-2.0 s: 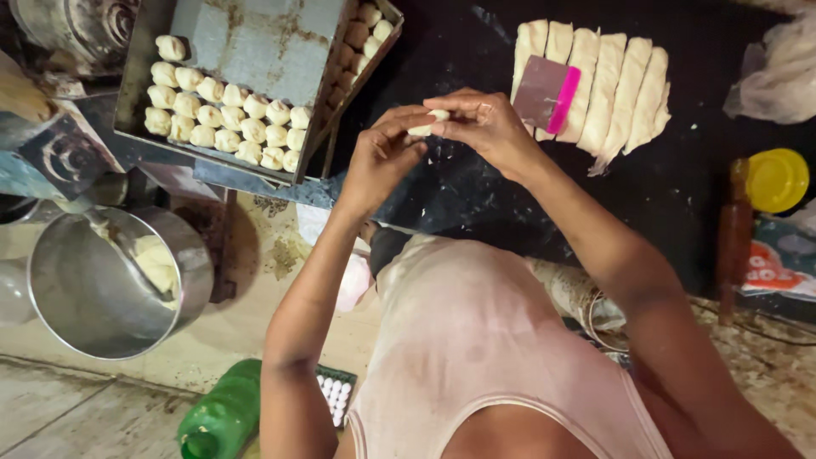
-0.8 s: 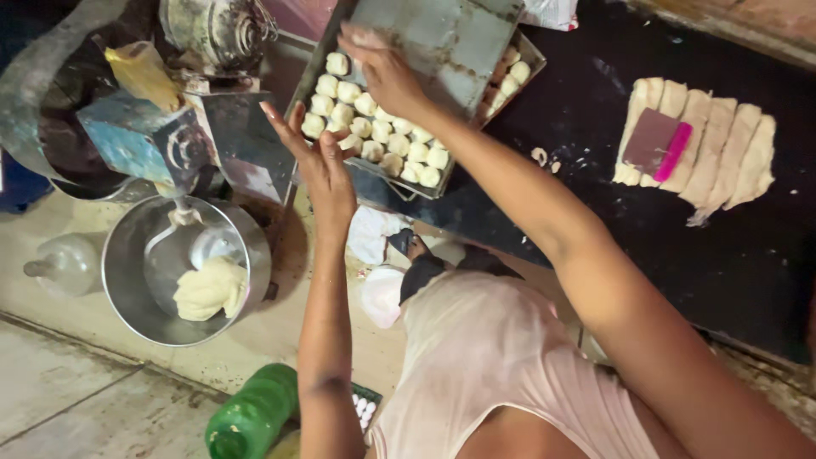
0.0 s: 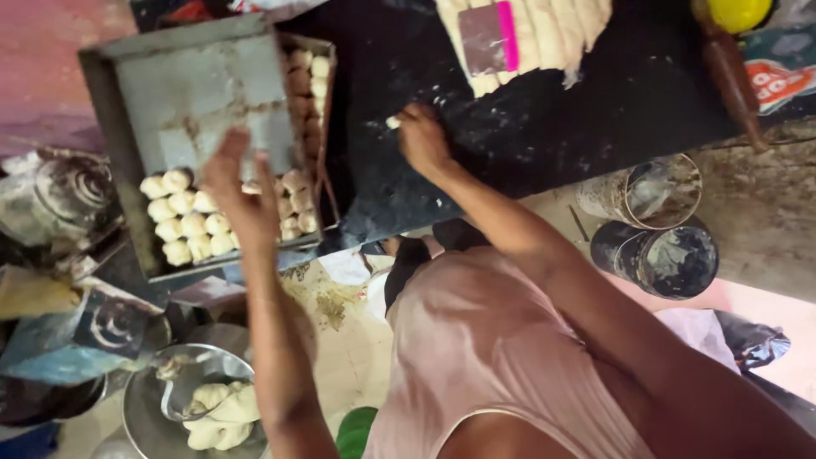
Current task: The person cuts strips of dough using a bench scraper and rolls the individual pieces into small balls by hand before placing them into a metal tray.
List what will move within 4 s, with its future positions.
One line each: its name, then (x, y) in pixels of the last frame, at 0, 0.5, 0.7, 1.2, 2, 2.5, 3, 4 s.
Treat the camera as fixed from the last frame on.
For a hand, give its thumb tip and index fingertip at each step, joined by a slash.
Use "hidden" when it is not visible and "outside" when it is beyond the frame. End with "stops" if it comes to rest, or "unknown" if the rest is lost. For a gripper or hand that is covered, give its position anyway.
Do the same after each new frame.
bench scraper with pink handle: (488, 38) (498, 40) (509, 23) (537, 20) (537, 20) (537, 20) (524, 24) (396, 121)
long dough strip: (456, 38) (456, 38) (456, 38) (468, 65) (414, 113) (395, 116) (408, 129) (384, 138)
left hand: (263, 158)/(245, 135) (393, 199)/(369, 177) (419, 199)/(398, 173) (461, 136)/(455, 119) (379, 150)/(375, 144) (356, 179)/(340, 165) (359, 191)/(351, 180) (351, 196)/(339, 185)
right hand: (399, 130)/(392, 114) (487, 85)/(481, 41) (503, 40)/(498, 21) (443, 25)/outside (441, 131)/(408, 111) (396, 174)/(369, 164) (489, 32)/(498, 22) (395, 113)/(399, 86)

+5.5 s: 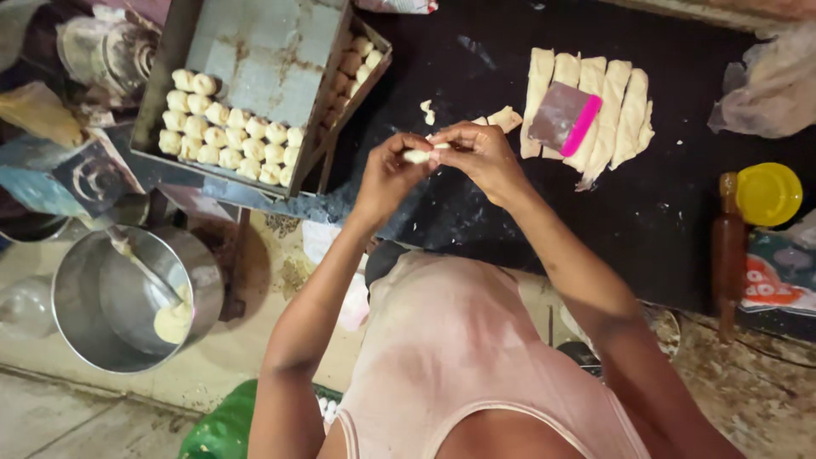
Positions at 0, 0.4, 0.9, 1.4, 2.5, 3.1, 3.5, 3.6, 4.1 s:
small dough piece: (423, 154) (415, 152) (357, 168) (231, 94) (248, 113) stops
small dough piece: (403, 171) (403, 171) (403, 171) (403, 171) (403, 164) (443, 154) (429, 151) (423, 152) (396, 171)
left hand: (432, 162)/(431, 150) (411, 156)/(415, 146) (355, 172)/(366, 146) (171, 112)/(156, 76) (390, 164)/(405, 147) (433, 156)/(431, 145) (432, 156)/(433, 133) (424, 152)/(424, 133) (390, 182)/(408, 161)
right hand: (437, 156)/(434, 146) (429, 167)/(427, 136) (358, 166)/(345, 147) (250, 114)/(227, 95) (403, 161)/(404, 138) (454, 166)/(453, 146) (443, 181)/(441, 172) (437, 202)/(434, 194) (393, 177)/(390, 151)

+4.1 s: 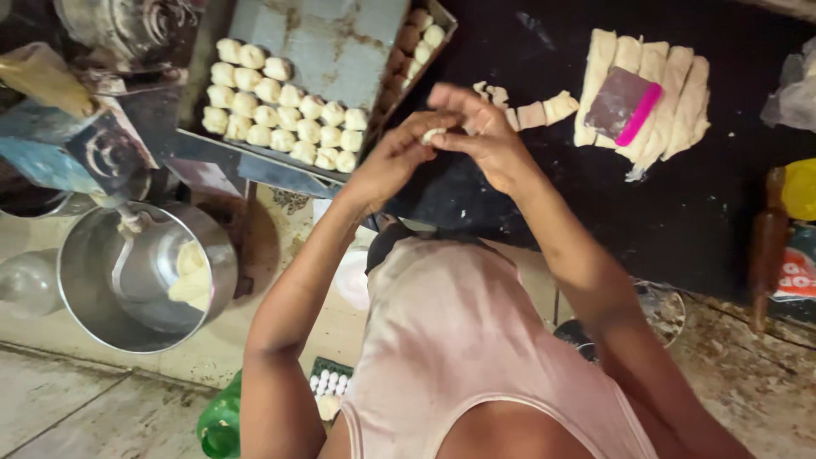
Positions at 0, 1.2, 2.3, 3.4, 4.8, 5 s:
small dough piece: (435, 135) (314, 97) stops
small dough piece: hidden (454, 140) (461, 126) (386, 142) (344, 110) (344, 110)
small dough piece: (497, 132) (497, 132) (497, 132) (497, 132) (520, 146) (488, 154)
left hand: (428, 147)/(447, 125) (449, 137)/(459, 118) (473, 142)/(474, 127) (384, 152)/(394, 128) (452, 156)/(459, 130) (490, 154)/(499, 134)
right hand: (435, 141)/(430, 113) (493, 126)/(495, 112) (483, 130)/(480, 110) (402, 175)/(388, 162) (524, 149)/(519, 136) (504, 153)/(505, 143)

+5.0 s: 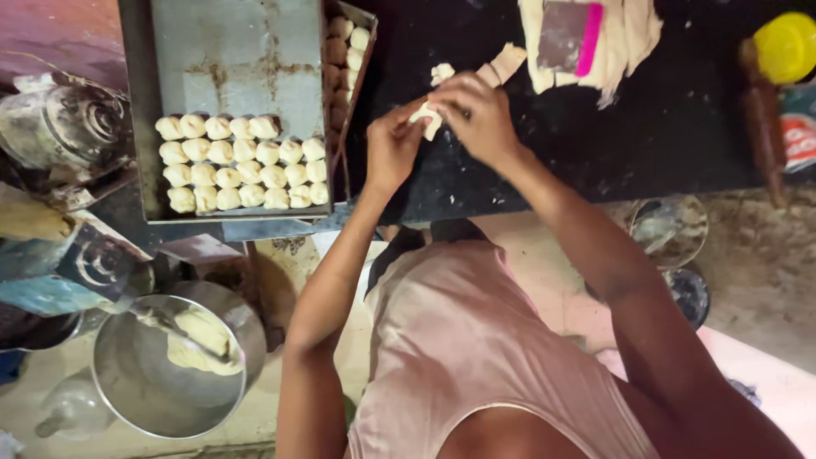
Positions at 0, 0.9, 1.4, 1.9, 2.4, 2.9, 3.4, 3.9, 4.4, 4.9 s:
small dough piece: (427, 119) (426, 109) (406, 120) (277, 112) (296, 127) (313, 140) stops
small dough piece: (490, 75) (490, 75) (490, 75) (490, 75) (500, 80) (450, 101) (439, 87) (432, 114) (397, 147) (336, 169)
left hand: (423, 118)/(424, 94) (427, 115)/(422, 102) (397, 128)/(402, 100) (255, 134)/(201, 105) (313, 126)/(307, 100) (447, 106)/(452, 89) (448, 101)/(445, 88) (434, 127)/(417, 95) (395, 153)/(399, 129) (291, 168)/(289, 125)
right hand: (438, 112)/(434, 101) (458, 113)/(449, 92) (412, 118)/(402, 103) (287, 136)/(266, 120) (490, 92)/(479, 80) (464, 129)/(458, 104) (500, 152)/(489, 137) (464, 142)/(459, 131) (418, 165)/(407, 155) (345, 175)/(335, 169)

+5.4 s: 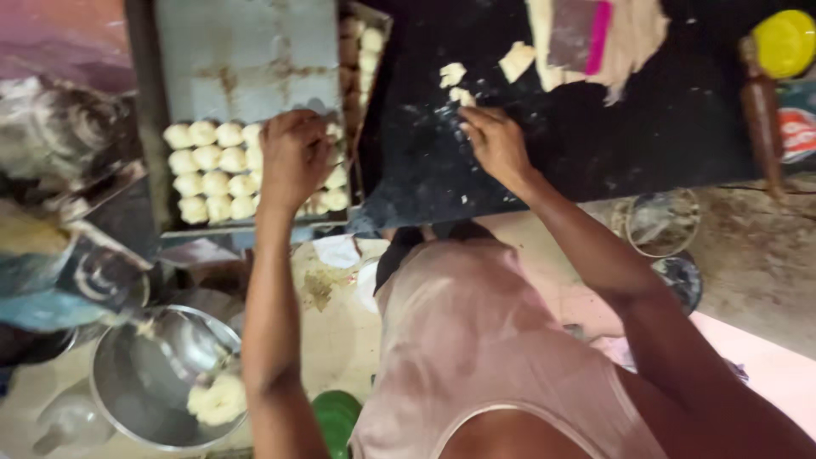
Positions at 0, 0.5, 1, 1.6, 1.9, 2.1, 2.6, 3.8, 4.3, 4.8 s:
long dough strip: (541, 36) (541, 36) (541, 36) (541, 36) (541, 36) (541, 36) (541, 36) (541, 36) (541, 36) (588, 60)
small dough piece: (333, 130) (322, 150) stops
small dough piece: (516, 61) (472, 111) (468, 104) (455, 108) (443, 108) (428, 109) (412, 142) (178, 127) stops
left hand: (332, 136)/(332, 118) (465, 102)/(464, 85) (481, 110)/(477, 101) (466, 107)/(462, 89) (453, 106)/(450, 90) (438, 107)/(437, 89) (424, 154)/(427, 116) (370, 180)/(347, 154) (511, 138)/(508, 106) (538, 120)/(540, 117)
right hand: (474, 118)/(466, 101) (482, 110)/(476, 97) (486, 96)/(484, 80) (481, 111)/(479, 90) (471, 123)/(470, 106) (486, 124)/(481, 112) (417, 136)/(399, 106) (526, 89)/(524, 61) (653, 44)/(645, 31) (572, 53)/(584, 30)

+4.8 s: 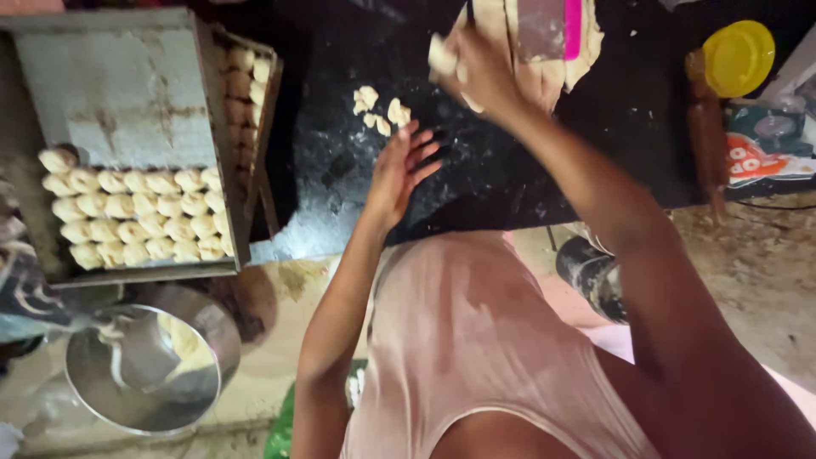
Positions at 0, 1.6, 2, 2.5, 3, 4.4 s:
bench scraper with pink handle: (549, 26) hidden (294, 119) (365, 139) (415, 81) (276, 250)
long dough strip: (449, 61) (357, 142) (330, 160) (353, 145) (353, 145) hidden
small dough piece: hidden hidden (302, 171) (304, 179) (287, 165) (222, 189)
left hand: (405, 132)/(417, 123) (309, 172)/(274, 137) (302, 172)/(268, 137) (303, 178)/(285, 152) (289, 177)/(278, 152) (239, 196)/(228, 182)

